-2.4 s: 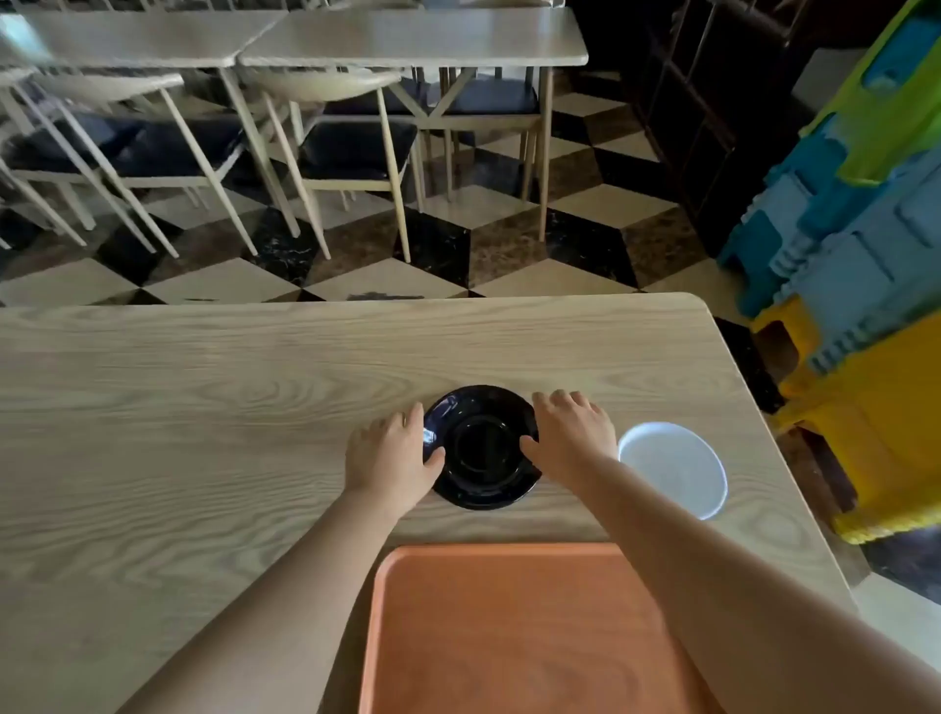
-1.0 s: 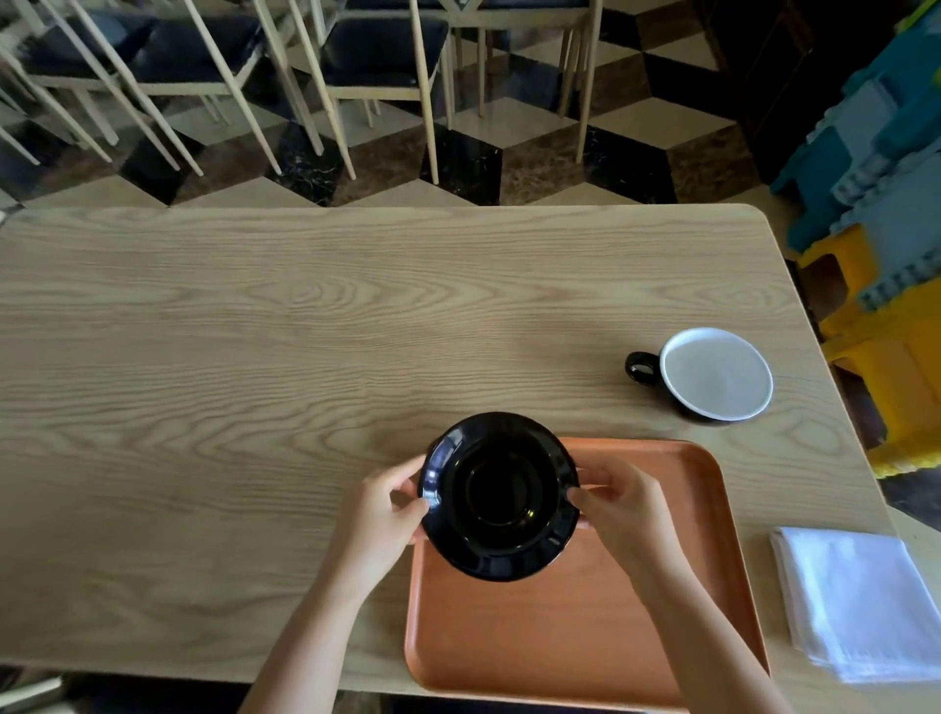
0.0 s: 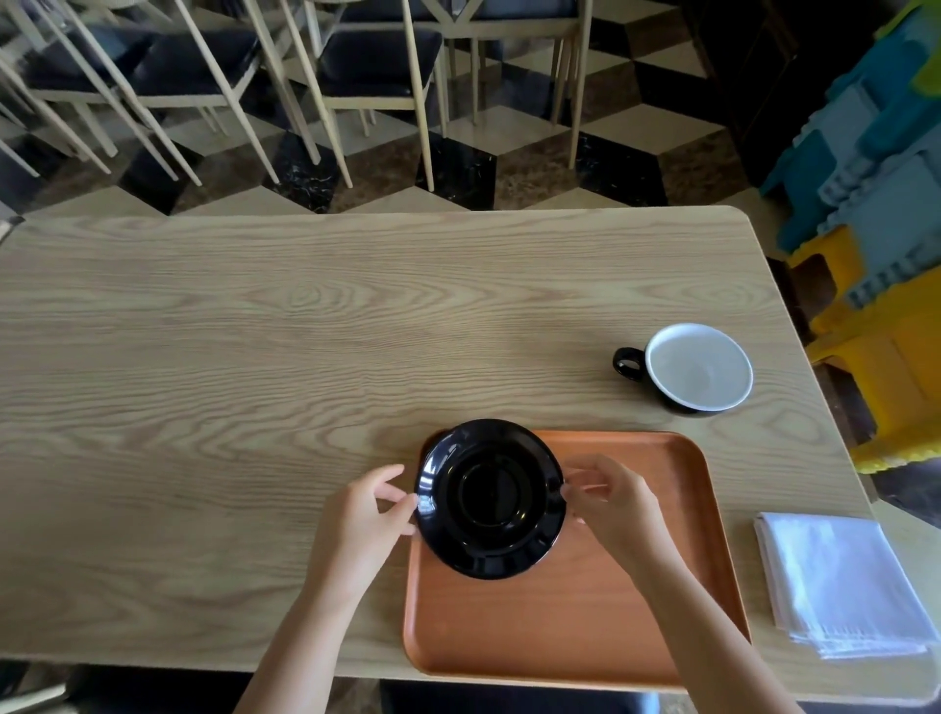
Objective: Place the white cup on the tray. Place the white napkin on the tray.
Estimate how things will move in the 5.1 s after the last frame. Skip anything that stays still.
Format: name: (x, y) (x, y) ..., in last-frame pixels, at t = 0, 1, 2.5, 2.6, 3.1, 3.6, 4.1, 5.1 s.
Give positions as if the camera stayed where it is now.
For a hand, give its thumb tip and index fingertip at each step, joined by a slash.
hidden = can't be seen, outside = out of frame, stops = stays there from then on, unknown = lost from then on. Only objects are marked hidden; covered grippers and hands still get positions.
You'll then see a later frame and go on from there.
white cup with black handle: (697, 368) (689, 370) (660, 459) stops
folded white napkin: (842, 583) (842, 583) (842, 583) (842, 583) (842, 583) (851, 584) (873, 606) (662, 607)
left hand: (412, 496)/(406, 462) (654, 394)/(650, 358) (627, 497)/(614, 449) (636, 493)/(628, 449) (817, 640)/(804, 584) (804, 658)/(781, 595) (779, 605)/(735, 545) (592, 659)/(618, 614)
right hand: (563, 488)/(556, 464) (705, 412)/(720, 390) (691, 521)/(690, 470) (697, 516)/(699, 467) (854, 612)/(877, 566) (887, 585)/(885, 581) (904, 610)/(912, 600) (703, 629)/(688, 582)

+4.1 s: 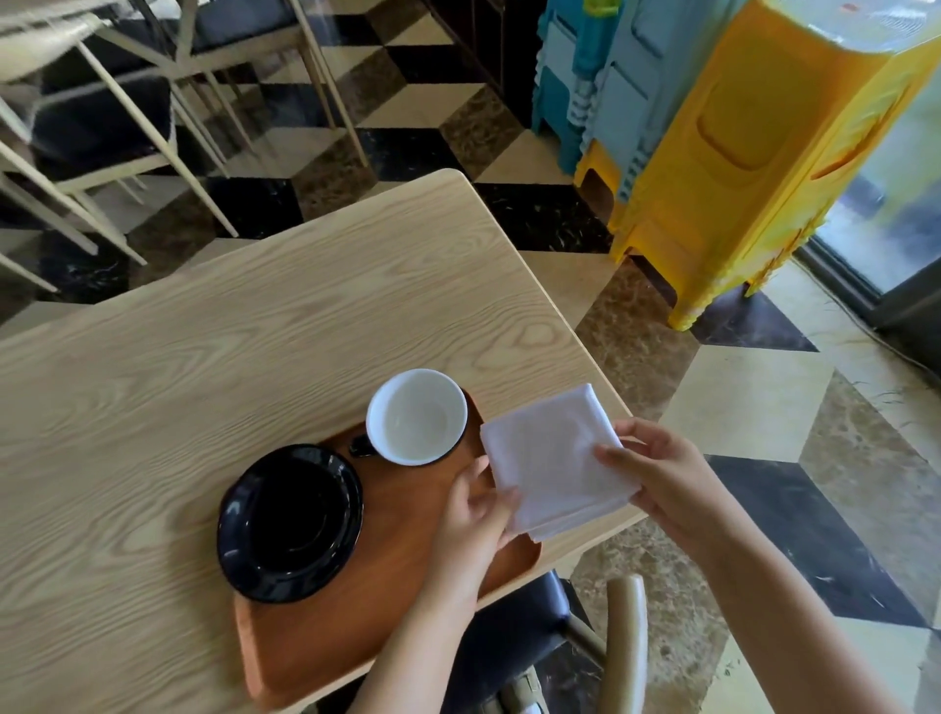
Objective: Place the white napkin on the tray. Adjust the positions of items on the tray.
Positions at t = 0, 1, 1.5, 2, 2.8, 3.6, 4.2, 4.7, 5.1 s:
black plate: (290, 521) (290, 521) (290, 521) (261, 542) (237, 600) (185, 607) stops
white cup with black handle: (416, 417) (416, 417) (416, 417) (416, 417) (416, 417) (418, 415) (413, 434) stops
folded white napkin: (559, 461) (452, 540) (451, 540) (451, 540) (451, 540) (451, 540) (451, 540) (451, 540) (460, 528)
left hand: (524, 490)/(496, 457) (433, 608)/(439, 560) (371, 618)/(363, 561) (282, 654)/(273, 598) (288, 705)/(278, 644) (382, 426)/(366, 417) (358, 448)/(361, 435) (343, 466)/(328, 439) (469, 578)/(471, 550)
right hand: (590, 450)/(588, 441) (489, 538)/(488, 502) (424, 576)/(399, 524) (354, 596)/(346, 555) (355, 639)/(355, 598) (450, 401)/(446, 364) (455, 414)/(431, 381) (450, 433)/(442, 397) (483, 533)/(485, 491)

